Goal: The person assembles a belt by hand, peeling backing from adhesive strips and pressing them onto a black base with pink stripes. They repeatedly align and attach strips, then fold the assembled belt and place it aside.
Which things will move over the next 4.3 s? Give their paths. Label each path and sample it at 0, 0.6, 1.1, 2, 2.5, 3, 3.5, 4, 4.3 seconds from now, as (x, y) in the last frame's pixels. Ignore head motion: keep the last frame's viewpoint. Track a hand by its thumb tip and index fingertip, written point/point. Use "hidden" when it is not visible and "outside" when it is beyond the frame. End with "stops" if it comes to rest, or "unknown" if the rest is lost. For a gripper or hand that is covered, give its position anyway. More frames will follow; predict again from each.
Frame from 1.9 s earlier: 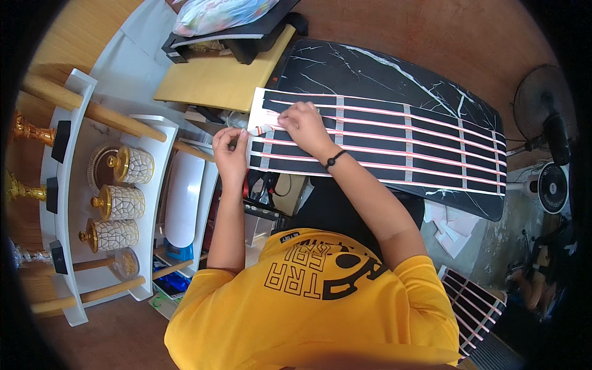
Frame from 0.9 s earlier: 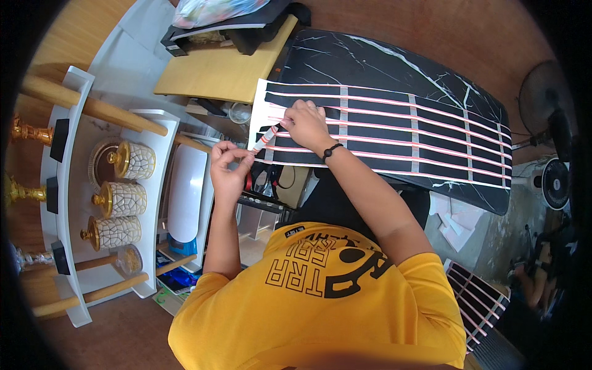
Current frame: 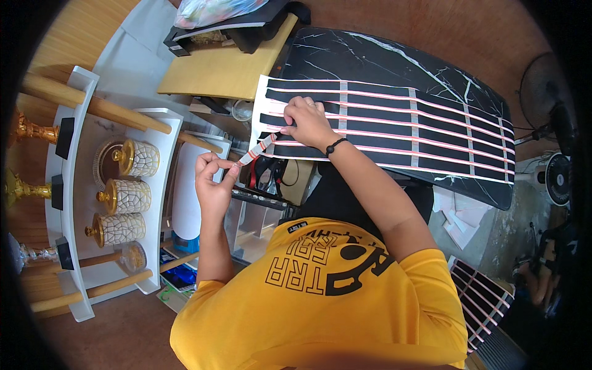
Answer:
white paper sheet with black straps and pink stripes: (388, 126) (388, 126) (386, 125) (386, 126) (380, 125) (357, 131) (351, 126) stops
translucent tape strip with red marks: (258, 149) (253, 156) (249, 155) (227, 257) (244, 196) (248, 285) (258, 290) (259, 293) hidden
left hand: (236, 167)/(231, 167) (232, 180)/(226, 180) (226, 168)/(220, 169) (214, 242)/(210, 238) (228, 202)/(232, 201) (245, 287)/(244, 290) (250, 295)/(254, 295) (253, 299)/(256, 299) (253, 300)/(256, 300)
right hand: (285, 133)/(291, 123) (287, 118)/(290, 115) (281, 148)/(288, 138) (281, 145)/(289, 139) (284, 145)/(290, 138) (289, 141)/(295, 132) stops

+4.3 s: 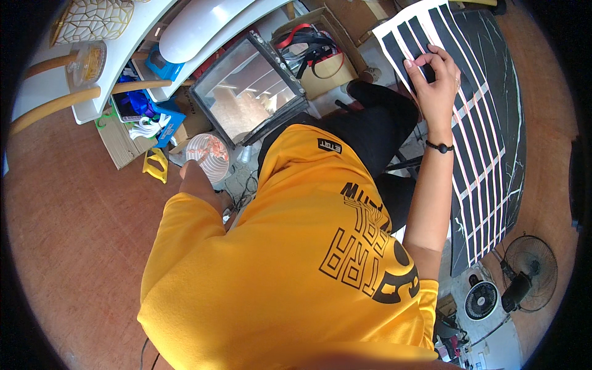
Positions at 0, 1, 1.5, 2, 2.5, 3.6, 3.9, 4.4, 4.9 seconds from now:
white paper sheet with black straps and pink stripes: (468, 128) (477, 136) (463, 134) (459, 135) (459, 136) (459, 139) (459, 140) (462, 144) (466, 144)
translucent tape strip with red marks: (467, 106) (467, 106) (467, 106) (467, 106) (467, 106) (464, 113) (464, 112) (470, 115) (481, 123)
left hand: (193, 161)/(195, 162) (285, 40)/(287, 36) (473, 72)/(482, 73) (472, 76)/(483, 76) (473, 77)/(481, 76) (475, 80)/(471, 77) (475, 79)/(470, 75) (460, 74)/(470, 69) (489, 79)/(493, 80)
right hand: (406, 63)/(418, 62) (469, 80)/(475, 81) (476, 97)/(482, 96) (470, 88)/(480, 89) (472, 87)/(481, 89) (474, 85)/(478, 90) (474, 85)/(478, 90) (472, 91)/(486, 90) (461, 89)/(510, 93)

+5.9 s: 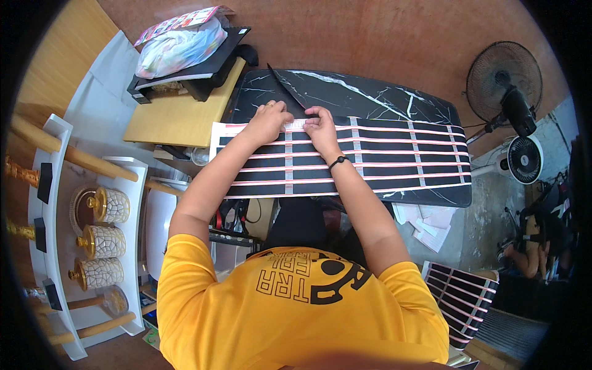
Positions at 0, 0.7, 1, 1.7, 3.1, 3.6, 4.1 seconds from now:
black strap with red printed underside: (337, 120) (322, 113) stops
left hand: (282, 126)/(289, 120) (267, 155)/(266, 153) (271, 149)/(269, 146) (262, 129)/(257, 109) (175, 186)/(161, 180) (207, 306)/(207, 307) (214, 316)/(212, 318)
right hand: (303, 128)/(305, 110) (298, 127)/(299, 123) (303, 122)/(300, 117) (299, 141)/(301, 139) (314, 130)/(323, 106) (315, 128)/(318, 112) (318, 125)/(320, 115)

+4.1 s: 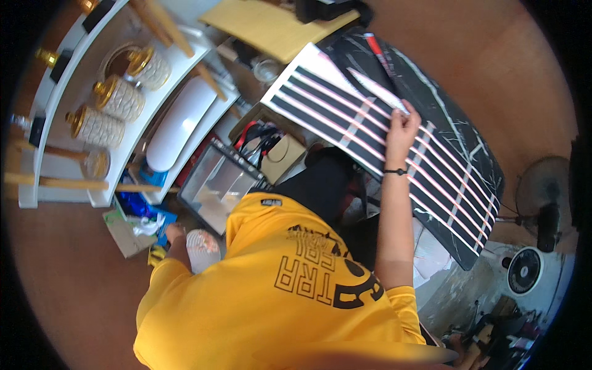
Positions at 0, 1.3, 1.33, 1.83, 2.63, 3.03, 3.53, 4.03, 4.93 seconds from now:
black strap with red printed underside: (383, 107) (383, 107) (383, 107) (383, 107) (388, 104) (392, 105) (388, 104) (385, 107) (390, 92)
left hand: (181, 227)/(179, 228) (188, 261)/(188, 264) (188, 261)/(189, 264) (197, 155)/(194, 152) (369, 91)/(386, 90) (371, 97)/(378, 92) (362, 96)/(375, 89) (368, 103)/(369, 99) (373, 78)/(379, 76)
right hand: (396, 110)/(402, 103) (402, 110)/(409, 102) (402, 110)/(409, 102) (395, 115)/(400, 106) (377, 114)/(384, 110) (372, 115)/(382, 111) (369, 117)/(376, 110) (365, 117)/(372, 112) (367, 116)/(370, 114)

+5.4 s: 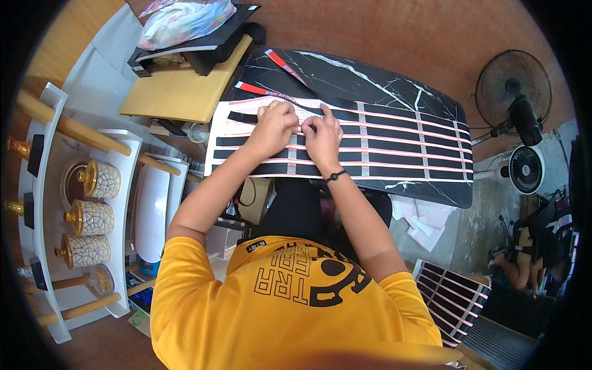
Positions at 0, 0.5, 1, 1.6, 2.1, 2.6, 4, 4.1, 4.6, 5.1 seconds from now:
translucent tape strip with red marks: (292, 153) (292, 148) (291, 154) (284, 172) (281, 174) (276, 203) (222, 321) stops
left hand: (295, 130)/(294, 127) (286, 151)/(284, 152) (281, 164)/(279, 165) (269, 185)/(270, 187) (265, 192)/(259, 194) (257, 238)/(256, 237) (220, 316)/(224, 321) (221, 317)/(223, 320) (220, 325)/(222, 323) (220, 324)/(222, 323)
right hand: (303, 128)/(304, 126) (304, 125)/(307, 125) (302, 130)/(305, 130) (302, 146)/(306, 145) (301, 159)/(308, 154) (301, 157)/(308, 154) (310, 147)/(317, 144) stops

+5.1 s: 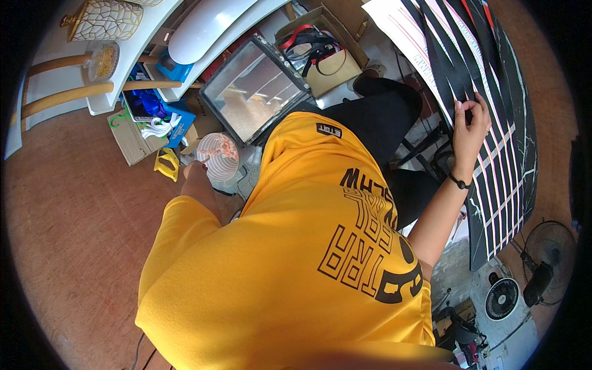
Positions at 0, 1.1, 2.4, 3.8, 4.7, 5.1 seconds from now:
white paper sheet with black straps and pink stripes: (478, 118) (479, 117) hidden (473, 123) (468, 123) (467, 124)
black strap with red printed underside: (493, 59) (493, 59) (493, 59) (493, 59) (495, 99) (495, 98)
left hand: (198, 161)/(200, 162) (197, 160)/(200, 161) (194, 156)/(196, 158) (476, 110)/(491, 98) (502, 115)/(499, 107) (500, 113)/(497, 108)

